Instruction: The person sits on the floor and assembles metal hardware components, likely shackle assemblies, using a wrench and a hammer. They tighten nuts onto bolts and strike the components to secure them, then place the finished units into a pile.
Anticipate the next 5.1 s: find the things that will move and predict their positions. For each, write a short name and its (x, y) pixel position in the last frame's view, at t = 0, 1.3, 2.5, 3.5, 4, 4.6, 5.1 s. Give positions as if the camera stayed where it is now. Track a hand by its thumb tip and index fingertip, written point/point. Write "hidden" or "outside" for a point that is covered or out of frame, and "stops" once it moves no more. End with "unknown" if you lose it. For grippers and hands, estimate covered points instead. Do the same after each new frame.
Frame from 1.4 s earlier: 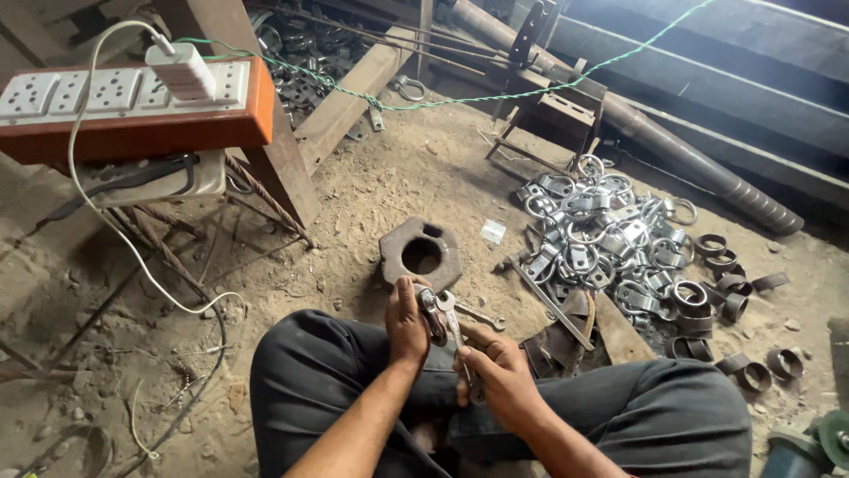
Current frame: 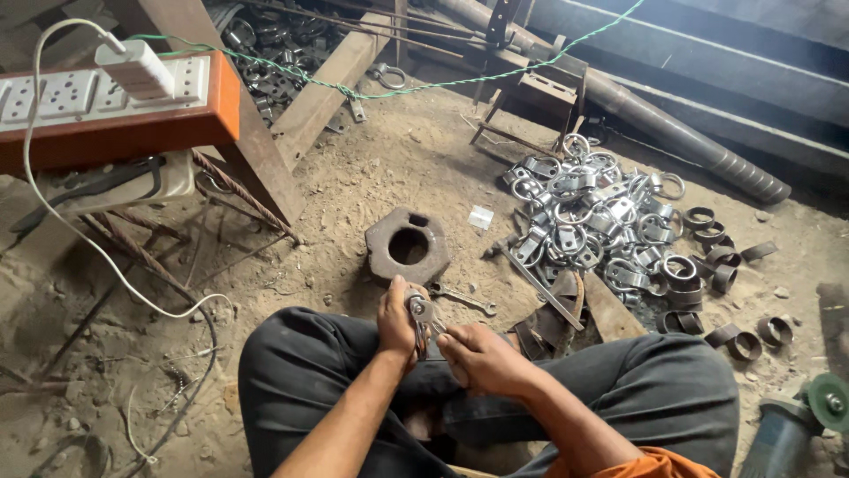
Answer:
silver open-end wrench: (439, 335) (466, 316) (451, 309) (452, 315) (437, 306) (420, 296) (451, 305)
U-shaped steel shackle ring: (421, 328) (448, 297) (443, 292) (405, 309) (405, 283) (421, 287) (442, 292)
left hand: (397, 276)/(423, 294) (435, 256)/(443, 267) (414, 252)/(442, 264) (395, 273)/(388, 273) (413, 282)/(402, 288) (428, 279)/(416, 296) (422, 256)/(442, 269)
right hand: (439, 338)/(456, 362) (474, 303)/(462, 325) (466, 310)/(458, 336) (459, 324)/(469, 350) unknown

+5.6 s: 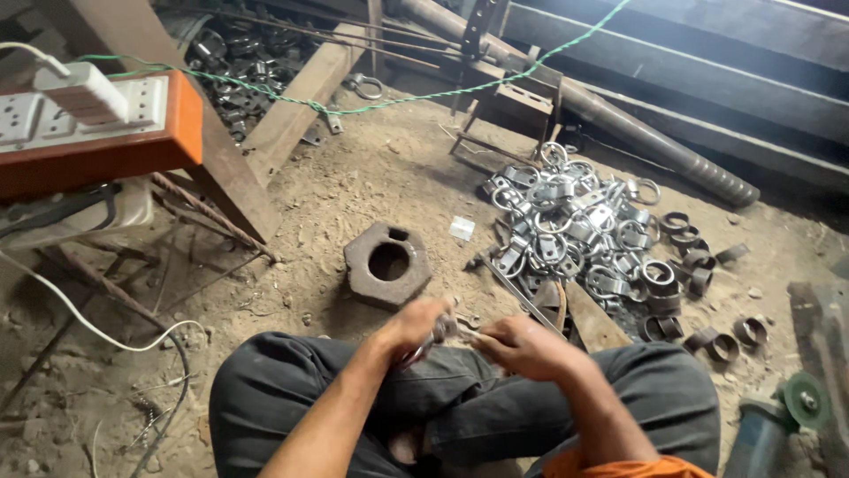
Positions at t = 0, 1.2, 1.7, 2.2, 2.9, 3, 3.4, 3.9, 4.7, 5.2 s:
silver open-end wrench: (474, 336) (449, 326) (447, 323) (443, 321) (479, 302) (450, 313) (426, 327) (449, 319) (472, 334) (452, 315)
U-shaped steel shackle ring: (427, 341) (439, 303) (440, 305) (427, 317) (408, 319) (413, 317) (415, 307) (417, 322) (423, 344) (420, 317)
folded steel bracket with hole: hidden hidden hidden (428, 296) (410, 293) (411, 292) (411, 296) (411, 302) (411, 298) (411, 296)
left hand: (447, 294)/(451, 322) (421, 280)/(433, 278) (434, 289)/(435, 278) (406, 260)/(429, 283) (393, 260)/(414, 284) (388, 257)/(413, 280) (389, 274)/(408, 281) (382, 275)/(408, 287) (444, 292)/(448, 315) (386, 270)/(411, 282)
right hand: (475, 340)/(491, 354) (455, 323)/(452, 350) (457, 331)/(461, 360) (448, 332)/(455, 361) (487, 305)/(485, 333) (459, 320)/(456, 344) (437, 335)/(431, 359) (458, 330)/(454, 357) (471, 336)/(485, 353) (460, 317)/(454, 341)

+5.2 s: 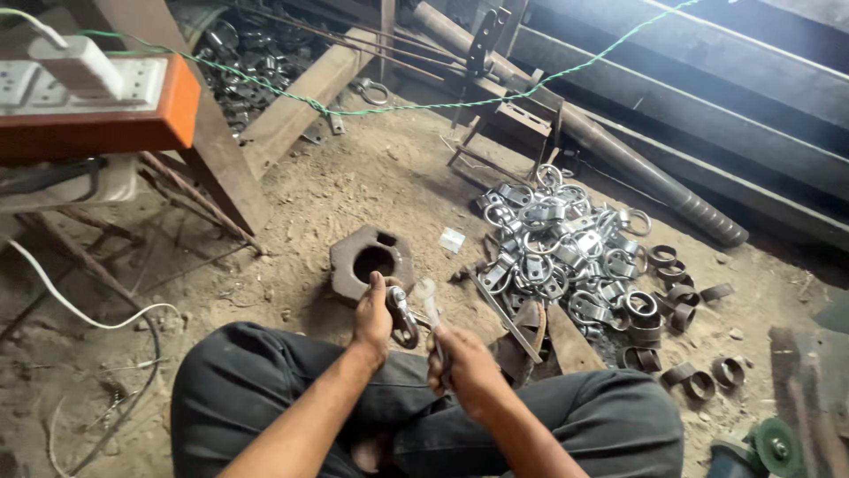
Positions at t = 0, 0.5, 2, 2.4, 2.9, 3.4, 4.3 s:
silver open-end wrench: (434, 323) (418, 340) (412, 333) (465, 314) (463, 303) (462, 295) (465, 295)
U-shaped steel shackle ring: (403, 323) (401, 325) (400, 318) (406, 339) (432, 344) (431, 336) (425, 335)
folded steel bracket with hole: (397, 300) hidden hidden (410, 316) (431, 333) (429, 327) (424, 324)
left hand: (375, 273)/(398, 287) (386, 281)/(405, 292) (374, 279)/(397, 289) (401, 282)/(418, 297) (431, 306)/(432, 295) (435, 306)/(433, 300) (429, 301)/(431, 297)
right hand: (441, 326)/(433, 349) (424, 345)/(419, 369) (423, 344)/(409, 361) (452, 325)/(452, 325) (444, 315)/(441, 309) (451, 307)/(448, 316) (446, 305)/(447, 309)

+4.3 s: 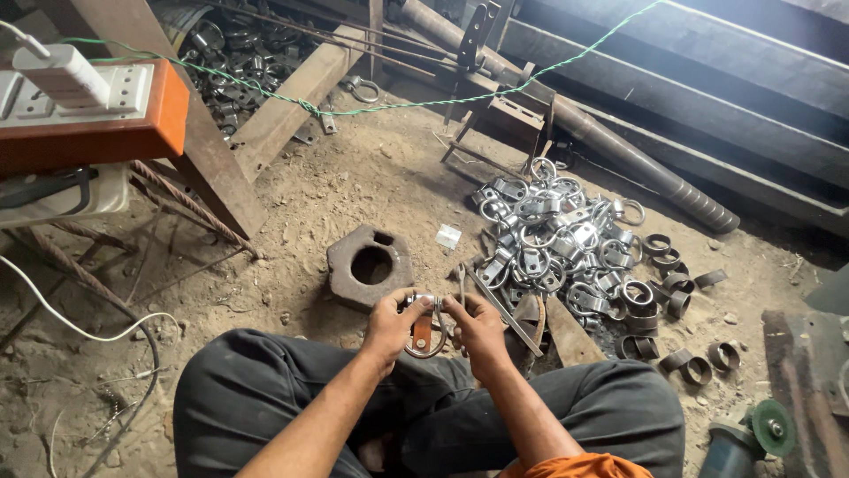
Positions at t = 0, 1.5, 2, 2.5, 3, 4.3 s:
silver open-end wrench: (463, 292) (488, 321) hidden hidden hidden (496, 308)
U-shaped steel shackle ring: (424, 333) (405, 319) (402, 324) (402, 321) (408, 327) (401, 292)
folded steel bracket with hole: (423, 323) (410, 301) (408, 303) (405, 300) (411, 306) (479, 306)
left hand: (428, 299)/(429, 295) (396, 279)/(412, 300) (396, 284)/(421, 298) (396, 281)/(416, 297) (400, 282)/(419, 300) (389, 277)/(399, 290)
right hand: (444, 303)/(445, 307) (493, 315)/(479, 287) (506, 332)/(501, 327) (453, 341)/(446, 332) (485, 328)/(469, 323) (481, 311)/(473, 302)

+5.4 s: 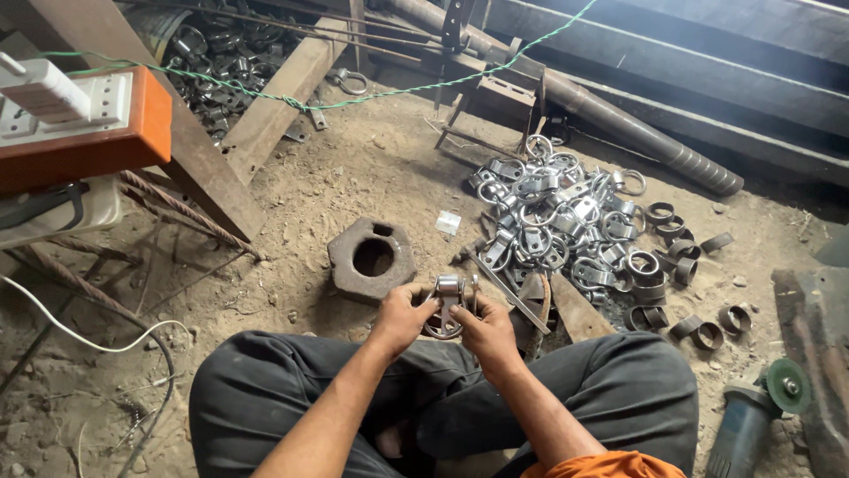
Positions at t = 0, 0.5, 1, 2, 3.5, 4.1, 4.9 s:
silver open-end wrench: (474, 296) (475, 298) (482, 298) (468, 333) (449, 325) stops
metal-handled hammer: (509, 293) (509, 293) (509, 293) (509, 293) (501, 282) (485, 243) (426, 297)
U-shaped steel shackle ring: (443, 316) (446, 316) (450, 312) (431, 289) (371, 264) (385, 262) (385, 257)
folded steel bracket with hole: (450, 299) (450, 299) (456, 297) (425, 319) stops
left hand: (439, 301)/(442, 293) (443, 304)/(440, 296) (447, 310)/(445, 301) (419, 283)/(422, 282) (366, 266)/(366, 261) (377, 265)/(372, 257) (377, 261)/(373, 262)
right hand: (453, 308)/(448, 300) (456, 307)/(451, 302) (462, 303)/(456, 302) (476, 294)/(462, 300) (493, 300)/(501, 274) (491, 268)/(476, 261) (428, 297)/(426, 325)

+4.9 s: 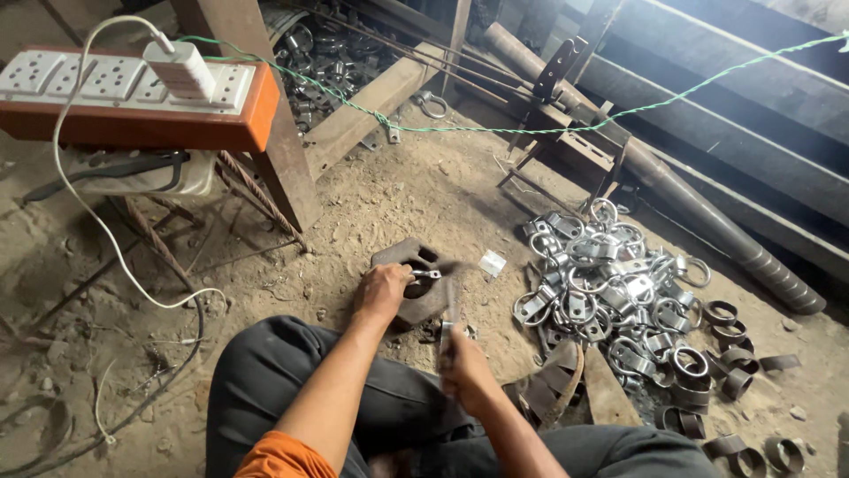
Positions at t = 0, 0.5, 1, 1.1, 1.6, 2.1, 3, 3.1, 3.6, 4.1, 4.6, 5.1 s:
metal-handled hammer: (452, 325) (510, 305) (513, 306) (516, 306) (519, 315) (567, 282) (536, 299) (462, 317) (537, 350) (519, 348) (511, 360) (511, 360)
U-shaped steel shackle ring: (421, 275) (429, 293) (457, 314) (461, 326) (427, 279) (420, 278) (417, 279) (421, 279) (425, 275) (435, 289) (430, 287) (419, 341)
left hand: (413, 277)/(408, 277) (418, 277)/(424, 284) (452, 319)/(452, 314) (457, 327)/(460, 316) (415, 279)/(418, 274) (405, 277)/(406, 281) (409, 276)/(406, 278) (412, 276)/(409, 278) (414, 269)/(420, 275) (418, 281)/(430, 282) (421, 277)/(428, 278) (424, 344)/(421, 340)
right hand: (454, 326)/(446, 353) (484, 311)/(479, 308) (487, 308)/(488, 309) (486, 310)/(491, 311) (510, 305)/(499, 315) (563, 299)/(539, 312) (534, 310)/(500, 324) (487, 308)/(470, 327) (536, 355)/(539, 354) (512, 351)/(522, 343) (488, 350)/(493, 347) (449, 367)/(463, 343)

